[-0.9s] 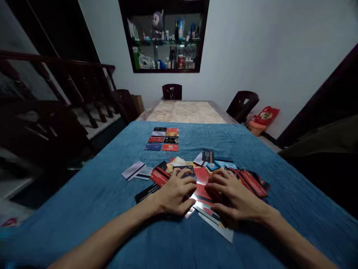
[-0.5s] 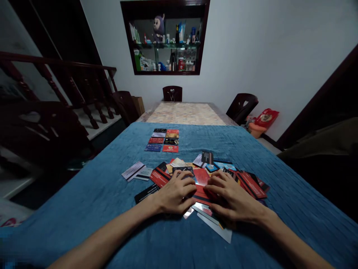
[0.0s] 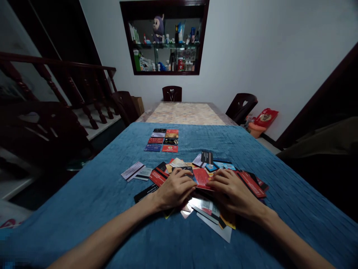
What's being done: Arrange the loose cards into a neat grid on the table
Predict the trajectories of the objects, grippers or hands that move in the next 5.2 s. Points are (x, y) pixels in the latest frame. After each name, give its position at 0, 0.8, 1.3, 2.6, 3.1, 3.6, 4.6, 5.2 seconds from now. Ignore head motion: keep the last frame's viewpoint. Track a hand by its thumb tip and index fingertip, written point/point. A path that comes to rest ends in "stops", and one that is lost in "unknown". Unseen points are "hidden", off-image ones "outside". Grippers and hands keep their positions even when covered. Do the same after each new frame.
red card: (202, 190) (201, 181) (199, 179) (195, 171) (191, 162) (184, 148) (173, 127) (173, 129)
left hand: (193, 188)/(198, 186) (190, 180)/(198, 178) (186, 177)/(193, 176) (184, 171)/(193, 165) (182, 166)/(188, 154) (176, 154)/(182, 143) (169, 132)/(171, 127) (168, 132)/(169, 132)
right hand: (214, 191)/(204, 187) (215, 182)/(208, 180) (210, 181)/(203, 175) (204, 175)/(200, 165) (200, 166)/(195, 155) (190, 153)/(187, 143) (180, 131)/(177, 128) (178, 132)/(176, 130)

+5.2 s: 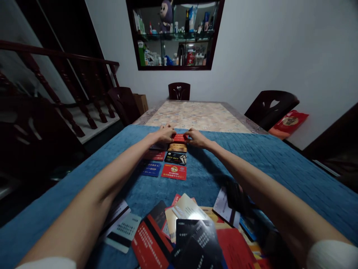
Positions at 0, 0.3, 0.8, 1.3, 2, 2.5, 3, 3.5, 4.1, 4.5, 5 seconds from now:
black card with white text: (198, 250) (198, 250) (198, 250) (198, 250) (198, 250) (198, 250) (198, 250) (198, 250) (189, 252) (191, 241) (188, 232)
left hand: (172, 141)/(173, 140) (171, 141)/(173, 141) (170, 141)/(172, 142) (170, 142)/(172, 142) (171, 138)/(176, 135) (172, 147)/(177, 143) (173, 175)/(182, 170) (179, 226)/(191, 217) outside outside/(198, 267) outside/(194, 249)
right hand: (186, 141)/(183, 138) (186, 143)/(183, 140) (186, 143)/(183, 141) (186, 143)/(182, 141) (191, 140)/(186, 136) (196, 145)/(188, 143) (197, 169)/(189, 169) (205, 232)/(195, 228) outside/(196, 264) outside/(195, 253) outside/(189, 249)

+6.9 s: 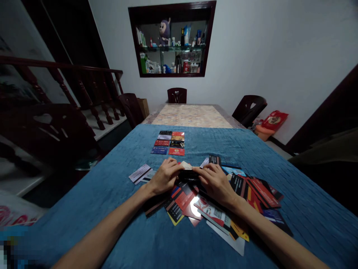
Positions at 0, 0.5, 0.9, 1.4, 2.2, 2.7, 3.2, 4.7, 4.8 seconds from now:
black card with white text: (188, 175) (188, 175) (186, 173) (187, 173) (189, 170) (189, 170) (183, 160) (165, 129) (165, 129)
left hand: (178, 173)/(186, 171) (178, 172)/(185, 171) (176, 170)/(184, 169) (175, 170)/(184, 169) (179, 174)/(185, 163) (179, 175)/(184, 162) (173, 165)/(179, 152) (160, 132)/(162, 130) (160, 132)/(162, 130)
right hand: (200, 175)/(192, 170) (199, 175)/(190, 168) (197, 177)/(190, 167) (199, 175)/(191, 165) (199, 175)/(194, 162) (199, 175)/(195, 164) (193, 164)/(187, 153) (170, 133)/(170, 129) (170, 133)/(170, 129)

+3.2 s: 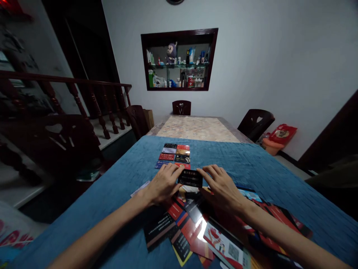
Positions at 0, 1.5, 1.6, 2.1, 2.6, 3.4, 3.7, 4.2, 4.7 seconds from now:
black card with white text: (190, 179) (170, 140) (170, 141) (171, 143) stops
left hand: (179, 184)/(186, 169) (165, 145)/(168, 142) (165, 145)/(168, 142) (165, 146)/(169, 145) stops
right hand: (202, 184)/(195, 171) (176, 146)/(176, 141) (176, 146)/(175, 141) (176, 147)/(174, 143) (177, 148)/(175, 145) (179, 148)/(174, 146) stops

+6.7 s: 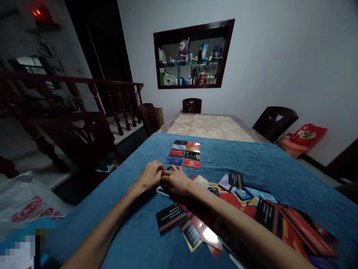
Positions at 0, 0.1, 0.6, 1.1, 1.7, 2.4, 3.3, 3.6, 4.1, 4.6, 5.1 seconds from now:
pale lavender card: (163, 179) (161, 179) (166, 181) (167, 182) (169, 176) (169, 176) (169, 172) (169, 172) (169, 172) (168, 170) (172, 169)
left hand: (160, 171)/(164, 173) (159, 173)/(162, 176) (163, 188)/(165, 182) (163, 188)/(166, 186) (163, 176)/(165, 180) (160, 177)/(165, 177) (161, 172)/(166, 171) (162, 172)/(165, 170) (162, 171)/(165, 169) (162, 171)/(165, 163) (164, 176)/(167, 162)
right hand: (164, 186)/(159, 183) (165, 187)/(160, 183) (172, 188)/(168, 184) (173, 190)/(170, 184) (177, 178)/(172, 179) (178, 178)/(173, 178) (178, 179)/(171, 168) (177, 180)/(171, 167) (178, 175)/(171, 166) (178, 174)/(171, 164) (179, 175)/(176, 163)

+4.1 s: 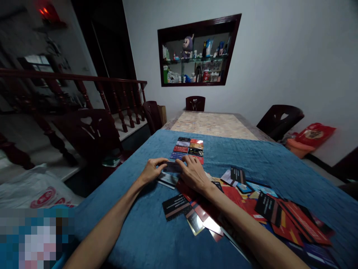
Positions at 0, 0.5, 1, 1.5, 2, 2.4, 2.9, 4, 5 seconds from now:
pale lavender card: (173, 167) (172, 165) (175, 163) (178, 158) (180, 145) (181, 140) (182, 142) stops
left hand: (167, 165)/(170, 163) (167, 165)/(170, 157) (169, 170)/(172, 157) (169, 163)/(175, 152) (174, 148)/(177, 140) (176, 143)/(178, 138) (177, 144)/(179, 142) stops
right hand: (182, 169)/(176, 161) (182, 168)/(176, 159) (183, 169)/(180, 158) (186, 168)/(183, 155) (186, 149)/(185, 144) (187, 145)/(186, 142) stops

